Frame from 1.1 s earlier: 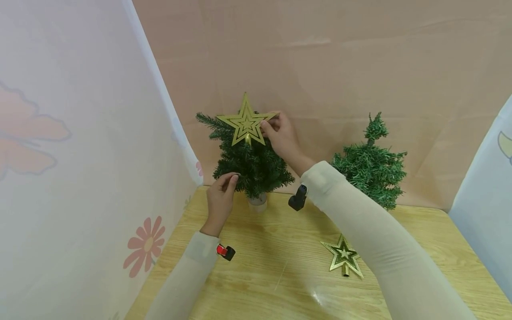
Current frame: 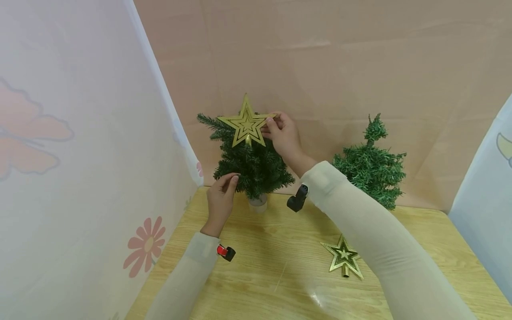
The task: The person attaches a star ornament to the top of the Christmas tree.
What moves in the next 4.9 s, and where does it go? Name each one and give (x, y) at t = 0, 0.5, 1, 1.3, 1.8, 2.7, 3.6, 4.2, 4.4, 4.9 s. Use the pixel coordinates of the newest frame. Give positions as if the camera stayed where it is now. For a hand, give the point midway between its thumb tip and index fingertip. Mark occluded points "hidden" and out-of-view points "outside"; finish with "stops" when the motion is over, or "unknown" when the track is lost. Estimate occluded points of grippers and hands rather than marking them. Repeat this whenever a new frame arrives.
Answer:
right hand: (270, 117) (268, 119) (269, 119) (270, 119) (272, 120) (269, 119) (266, 118) (268, 119) (269, 119) (292, 115)

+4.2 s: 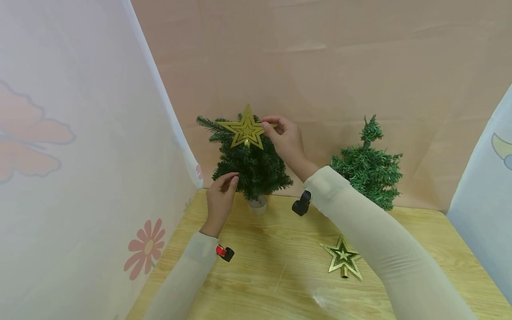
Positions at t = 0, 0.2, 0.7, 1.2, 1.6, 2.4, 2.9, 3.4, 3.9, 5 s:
left hand: (241, 177) (241, 177) (238, 175) (233, 175) (243, 183) (297, 201) (316, 197) (324, 183) (332, 171) (335, 174)
right hand: (266, 121) (267, 121) (289, 117) (322, 148) (349, 189) (365, 242) (371, 246) (370, 248) (364, 250) (356, 260)

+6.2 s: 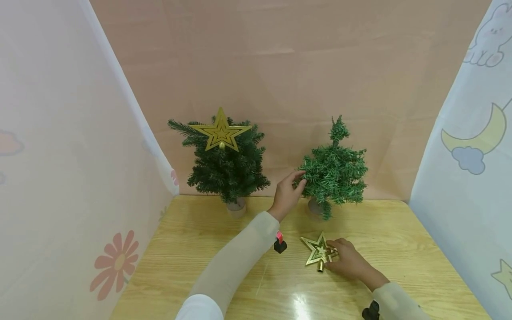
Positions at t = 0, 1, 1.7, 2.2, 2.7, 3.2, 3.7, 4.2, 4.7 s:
gold star tree topper: (320, 251) (321, 251) (320, 248) (319, 244) (318, 244) (319, 241) (321, 232) (330, 211) (337, 175)
right hand: (330, 256) (332, 247) (336, 242) (335, 242) (335, 244) (339, 243) (343, 234) (355, 214) (365, 178)

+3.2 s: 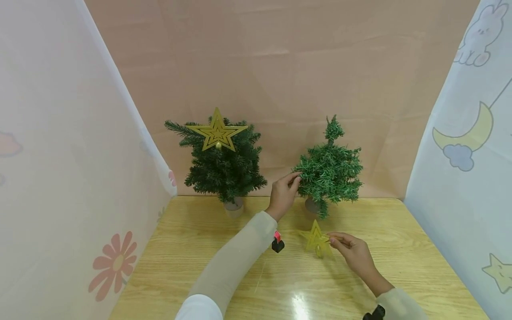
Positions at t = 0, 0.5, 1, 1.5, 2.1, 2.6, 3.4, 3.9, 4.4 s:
gold star tree topper: (316, 239) (317, 230) (326, 209) (332, 173) (341, 145) (341, 129) (345, 107) (346, 99) (347, 93)
right hand: (335, 240) (339, 231) (350, 211) (359, 176) (368, 144) (367, 128) (374, 106) (375, 96) (376, 91)

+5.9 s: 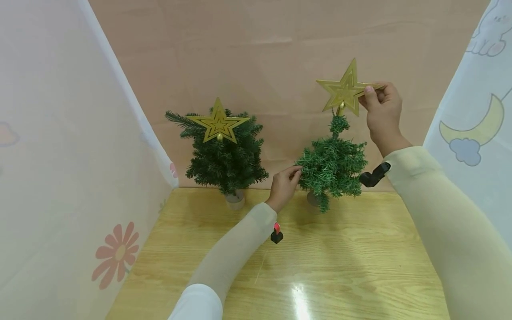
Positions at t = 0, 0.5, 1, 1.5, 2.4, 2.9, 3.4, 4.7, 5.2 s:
right hand: (374, 83) (373, 84) (372, 85) (373, 85) (366, 92) (361, 93) (363, 95) (357, 97) (358, 97)

